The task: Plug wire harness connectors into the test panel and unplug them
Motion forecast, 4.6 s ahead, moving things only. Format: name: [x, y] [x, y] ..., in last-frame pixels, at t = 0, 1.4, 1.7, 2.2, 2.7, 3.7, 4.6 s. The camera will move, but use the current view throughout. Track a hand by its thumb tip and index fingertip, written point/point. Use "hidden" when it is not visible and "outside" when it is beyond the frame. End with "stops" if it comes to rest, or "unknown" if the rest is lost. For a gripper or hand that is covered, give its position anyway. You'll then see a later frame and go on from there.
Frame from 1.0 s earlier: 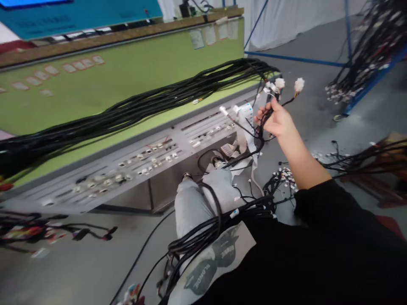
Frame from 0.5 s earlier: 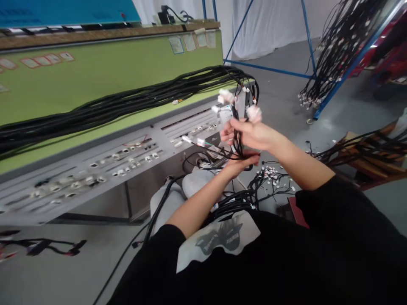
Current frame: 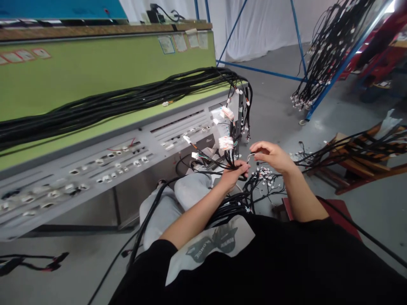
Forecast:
black wire harness with white connectors: [230, 168] [208, 169] [213, 189] [211, 182] [208, 184] [221, 189] [221, 189]
long white label strip: [220, 125] [220, 125] [220, 125] [220, 125] [221, 124] [225, 121] [220, 134]
left hand: [250, 166]/[249, 167] [190, 180]/[181, 174] [199, 189]/[197, 189] [203, 188]/[203, 187] [201, 186]/[205, 183] [231, 156]/[229, 151] [221, 147]/[227, 147]

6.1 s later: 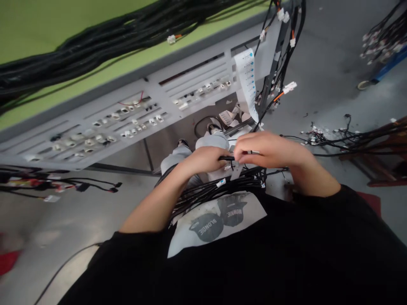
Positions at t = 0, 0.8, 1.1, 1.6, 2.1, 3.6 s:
black wire harness with white connectors: [228, 158] [228, 161] [227, 157] [219, 151] [223, 149] [226, 179]
small white and blue label: [237, 168] [223, 157] [218, 150] [210, 140] [215, 153] [218, 184]
left hand: [226, 162]/[230, 159] [224, 166]/[216, 167] [223, 162]/[211, 164] [211, 156]/[207, 151] [217, 152]/[218, 152] [190, 154]/[196, 151]
right hand: [241, 158]/[241, 162] [222, 146]/[221, 148] [222, 138]/[216, 133] [230, 145]/[234, 157] [234, 142]/[240, 154] [272, 160]/[269, 161]

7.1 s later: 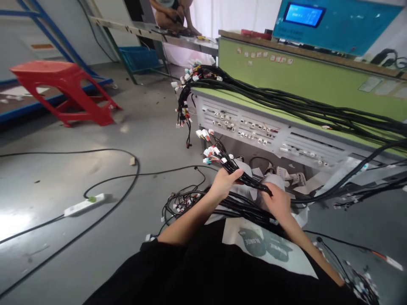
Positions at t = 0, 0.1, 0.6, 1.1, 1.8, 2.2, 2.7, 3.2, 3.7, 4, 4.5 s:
black wire harness with white connectors: [251, 181] [253, 186] [251, 186] [249, 183] [254, 181] [256, 185] [253, 170] [248, 152] [245, 148] [246, 149] [250, 149]
left hand: [243, 169]/[240, 171] [247, 175]/[243, 177] [248, 185]/[246, 186] [249, 186]/[251, 182] [255, 181]/[253, 180] [253, 183]/[251, 181] [250, 166]/[246, 165] [247, 144]/[243, 145] [244, 141]/[240, 142] [244, 142]/[241, 143] [247, 141]/[243, 143]
right hand: [261, 190]/[259, 186] [256, 194]/[253, 187] [256, 168]/[255, 176] [249, 172]/[249, 172] [246, 160]/[246, 164] [258, 155]/[257, 152] [256, 136]/[256, 141] [253, 130]/[253, 130] [253, 127]/[252, 127] [254, 128]/[255, 129] [260, 127]/[259, 128]

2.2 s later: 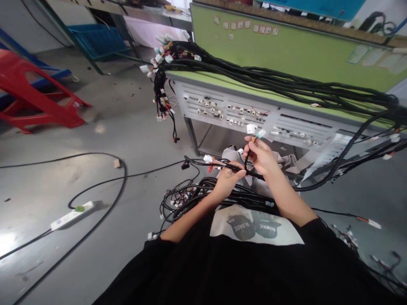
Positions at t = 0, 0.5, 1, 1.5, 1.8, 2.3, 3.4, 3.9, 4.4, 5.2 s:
black wire harness with white connectors: [249, 173] [245, 158] [239, 139] [235, 136] [237, 137] [241, 136] [242, 138] [245, 141] [247, 143] [245, 136]
left hand: [246, 171]/[244, 170] [241, 154]/[238, 154] [237, 132]/[233, 133] [233, 128]/[229, 130] [234, 129]/[230, 131] [236, 129]/[233, 131] [240, 131]/[239, 131] [241, 131]/[239, 131] [243, 131]/[241, 131] [240, 129]/[239, 129]
right hand: [249, 142]/[247, 139] [245, 122]/[246, 127] [242, 115]/[242, 115] [241, 113]/[240, 113] [242, 113]/[243, 114] [249, 111]/[247, 113] [247, 108]/[246, 115] [247, 110]/[243, 117] [243, 111]/[243, 114] [234, 120]/[235, 121]

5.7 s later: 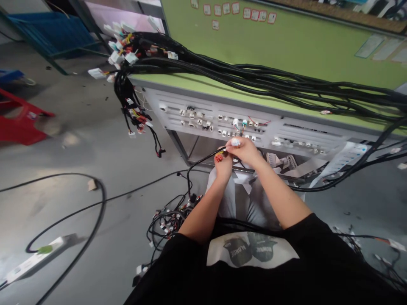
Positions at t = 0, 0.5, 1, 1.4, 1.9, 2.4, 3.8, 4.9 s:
black wire harness with white connectors: [242, 164] [243, 156] [244, 156] [239, 155] [233, 151] [233, 151] [238, 153] [234, 152]
left hand: [232, 149]/[228, 149] [228, 149]/[227, 146] [225, 145]/[226, 147] [219, 143]/[219, 146] [215, 140]/[214, 143] [214, 140]/[214, 143] [229, 134]/[229, 133] [220, 125]/[219, 127]
right hand: [227, 149]/[226, 150] [238, 146]/[235, 141] [257, 138]/[258, 139] [248, 145]/[250, 144] [238, 143]/[238, 142] [237, 141]/[239, 141] [226, 126]/[227, 120] [236, 160]/[235, 154]

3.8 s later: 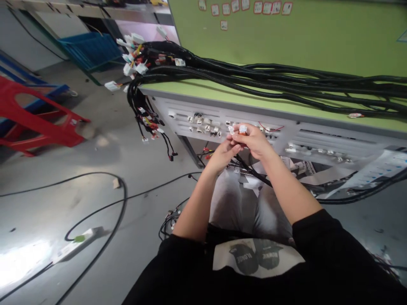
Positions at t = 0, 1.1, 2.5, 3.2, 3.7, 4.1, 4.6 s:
left hand: [236, 144]/[236, 143] [226, 134]/[225, 136] [227, 124]/[227, 129] [222, 128]/[222, 130] [234, 131]/[231, 128] [235, 135]/[233, 133] [233, 133]/[231, 134]
right hand: [232, 136]/[233, 129] [244, 169]/[244, 162] stops

